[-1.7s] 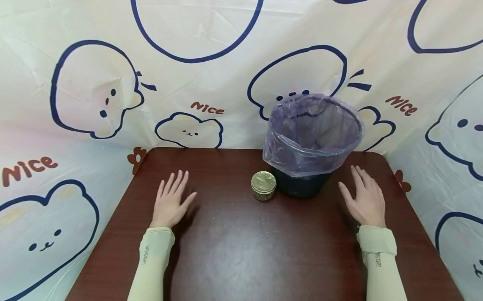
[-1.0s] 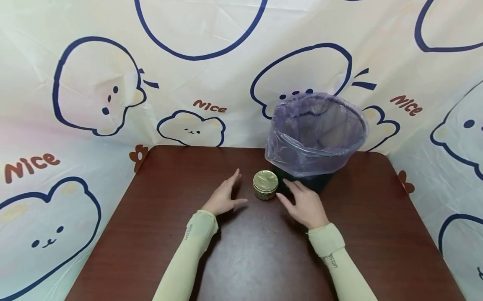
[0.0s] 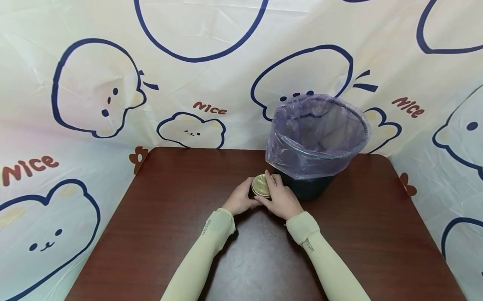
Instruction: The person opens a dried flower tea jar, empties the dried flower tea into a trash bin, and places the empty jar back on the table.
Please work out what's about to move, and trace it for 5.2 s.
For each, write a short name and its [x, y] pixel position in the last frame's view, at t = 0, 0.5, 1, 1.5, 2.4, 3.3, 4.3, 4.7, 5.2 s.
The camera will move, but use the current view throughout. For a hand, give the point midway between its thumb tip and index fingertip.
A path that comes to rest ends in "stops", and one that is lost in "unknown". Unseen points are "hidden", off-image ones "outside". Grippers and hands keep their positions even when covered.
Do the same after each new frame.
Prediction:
clear jar of dried flower tea: [261, 191] [262, 189] [264, 192] [265, 197] [268, 200] [269, 205] stops
gold metal jar lid: [262, 185] [263, 183] [266, 187] [266, 191] [269, 193] [271, 198] stops
left hand: [256, 190] [260, 189] [264, 194] [264, 197] [268, 199] [270, 205] stops
right hand: [257, 183] [257, 182] [255, 187] [256, 189] [258, 192] [265, 196] [265, 194] [261, 194] [271, 193]

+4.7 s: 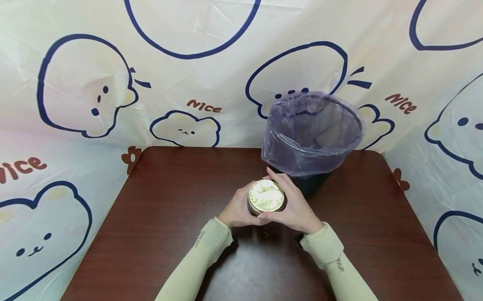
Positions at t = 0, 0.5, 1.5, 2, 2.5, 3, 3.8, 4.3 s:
right hand: [258, 193] [267, 191] [258, 194] [263, 191] [270, 192] [272, 190] [259, 192] [264, 191]

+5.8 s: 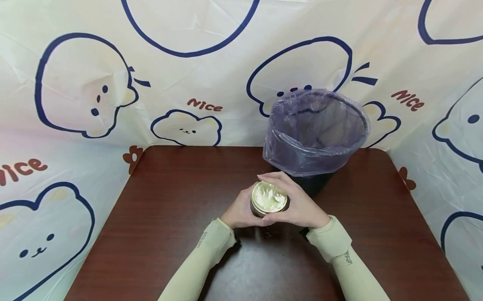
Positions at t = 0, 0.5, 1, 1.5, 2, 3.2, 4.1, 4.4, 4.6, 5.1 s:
gold metal jar lid: [269, 196] [271, 197] [270, 195] [270, 197] [272, 198] [291, 195] [300, 199] [298, 203] [297, 204] [295, 208]
right hand: [256, 198] [267, 195] [275, 191] [256, 196] [259, 196] [279, 193] [294, 200] [294, 204] [294, 207] [294, 213]

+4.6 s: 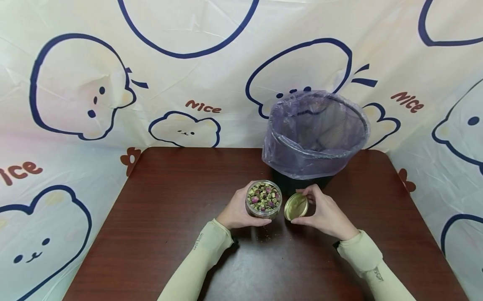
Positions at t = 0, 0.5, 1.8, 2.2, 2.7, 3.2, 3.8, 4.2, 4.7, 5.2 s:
clear jar of dried flower tea: [263, 199] [263, 200] hidden [264, 199] [264, 199] [265, 199] [262, 195] [256, 180] [259, 149] [276, 125]
right hand: [293, 209] [294, 215] [291, 214] [291, 215] [290, 217] [291, 216] [291, 200] [318, 152] stops

